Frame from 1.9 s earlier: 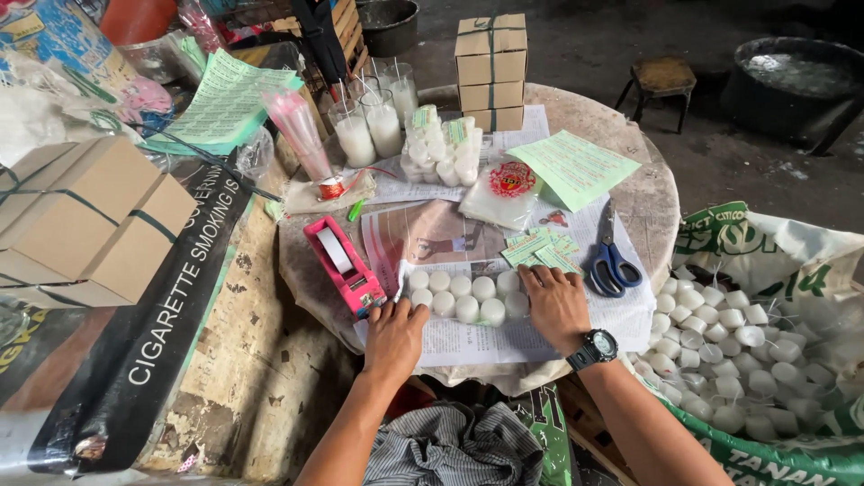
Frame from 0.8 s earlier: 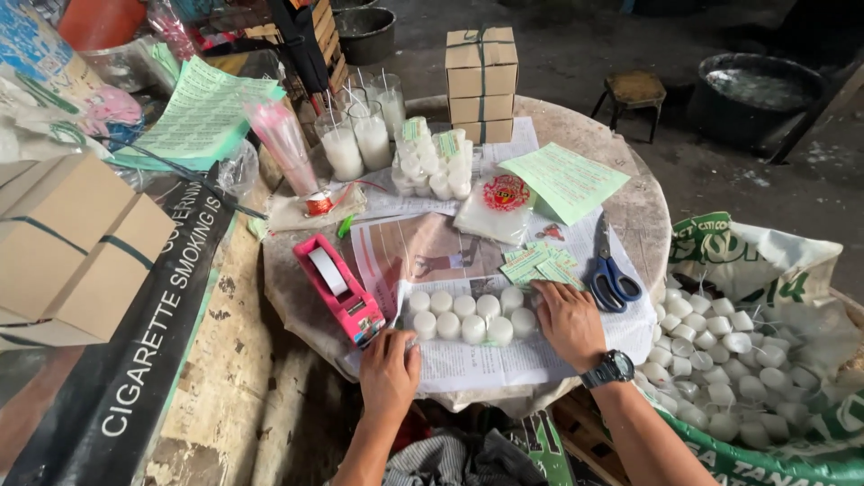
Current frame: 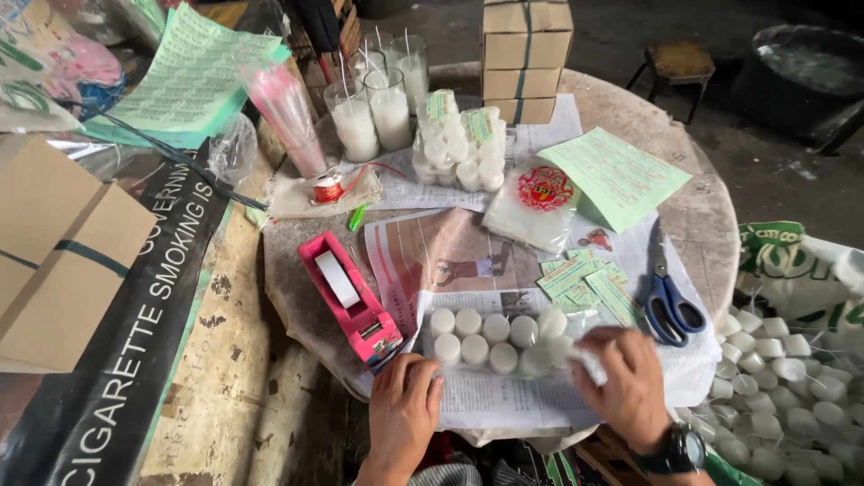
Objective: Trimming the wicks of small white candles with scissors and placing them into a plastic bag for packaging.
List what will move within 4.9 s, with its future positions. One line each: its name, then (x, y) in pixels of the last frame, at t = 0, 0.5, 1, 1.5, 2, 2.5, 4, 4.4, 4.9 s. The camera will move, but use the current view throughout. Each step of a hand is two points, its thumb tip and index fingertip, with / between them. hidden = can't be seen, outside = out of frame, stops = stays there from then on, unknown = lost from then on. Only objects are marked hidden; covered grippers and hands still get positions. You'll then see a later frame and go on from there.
clear plastic bag of ten small white candles: (499, 342) (501, 329) (513, 337) (546, 378) (546, 378) (543, 411) (521, 390) (532, 406) (530, 407)
left hand: (438, 377)/(439, 370) (445, 362)/(454, 357) (473, 372)/(476, 367) (450, 377)/(450, 369) (449, 402)/(451, 408) (462, 437)/(464, 436) (464, 431)/(476, 426) (450, 431)/(457, 432) (462, 429)/(464, 440)
right hand: (573, 356)/(585, 346) (534, 393)/(527, 361) (524, 399)/(512, 363) (573, 396)/(575, 365) (631, 392)/(638, 399) (612, 419)/(603, 414) (599, 355)/(581, 320) (584, 435)/(585, 407) (592, 418)/(585, 413)

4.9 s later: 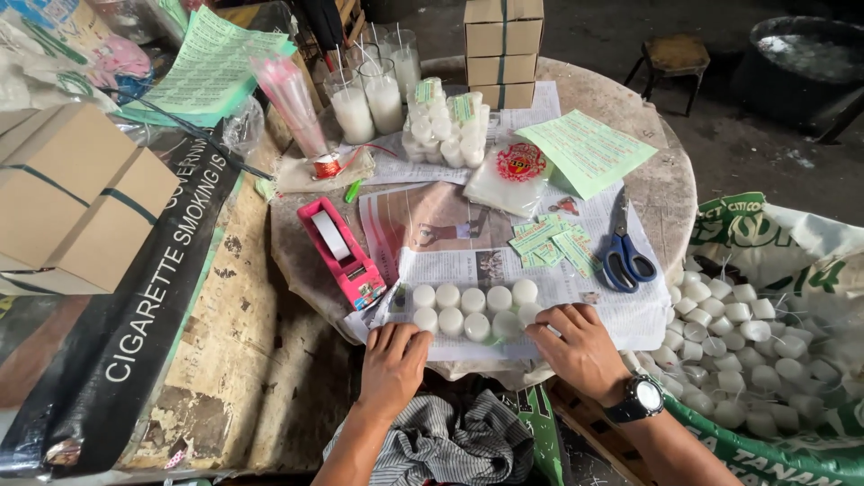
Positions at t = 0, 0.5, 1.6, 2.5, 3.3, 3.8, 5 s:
left hand: (424, 336)/(424, 342) (414, 340)/(419, 340) (447, 349)/(465, 334) (436, 353)/(420, 332) (446, 361)/(421, 334) (421, 339)/(424, 343) (423, 337)/(418, 343)
right hand: (538, 336)/(529, 327) (538, 344)/(539, 336) (533, 343)/(519, 332) (538, 336)/(543, 308) (549, 326)/(547, 313) (551, 340)/(544, 336) (550, 330)/(542, 334)

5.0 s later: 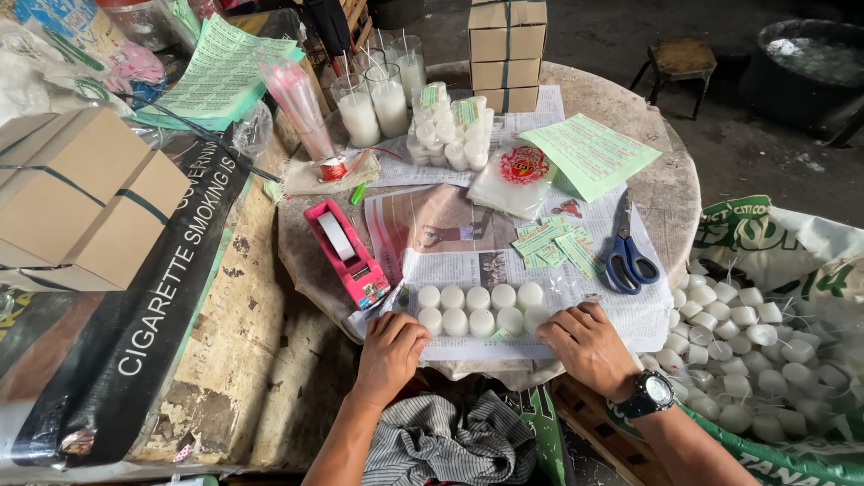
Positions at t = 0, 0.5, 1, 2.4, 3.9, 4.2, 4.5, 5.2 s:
left hand: (426, 335)/(421, 341) (425, 333)/(420, 342) (426, 335)/(421, 342) (425, 322)/(420, 325) (424, 315)/(420, 316) (424, 313)/(412, 303) (348, 266)/(334, 266) (355, 263)/(360, 264)
right hand: (552, 329)/(543, 334) (551, 340)/(543, 330) (564, 331)/(544, 329) (545, 334)/(540, 318) (551, 314)/(543, 317) (551, 316)/(543, 316) (553, 316)/(543, 317) (550, 320)/(539, 310)

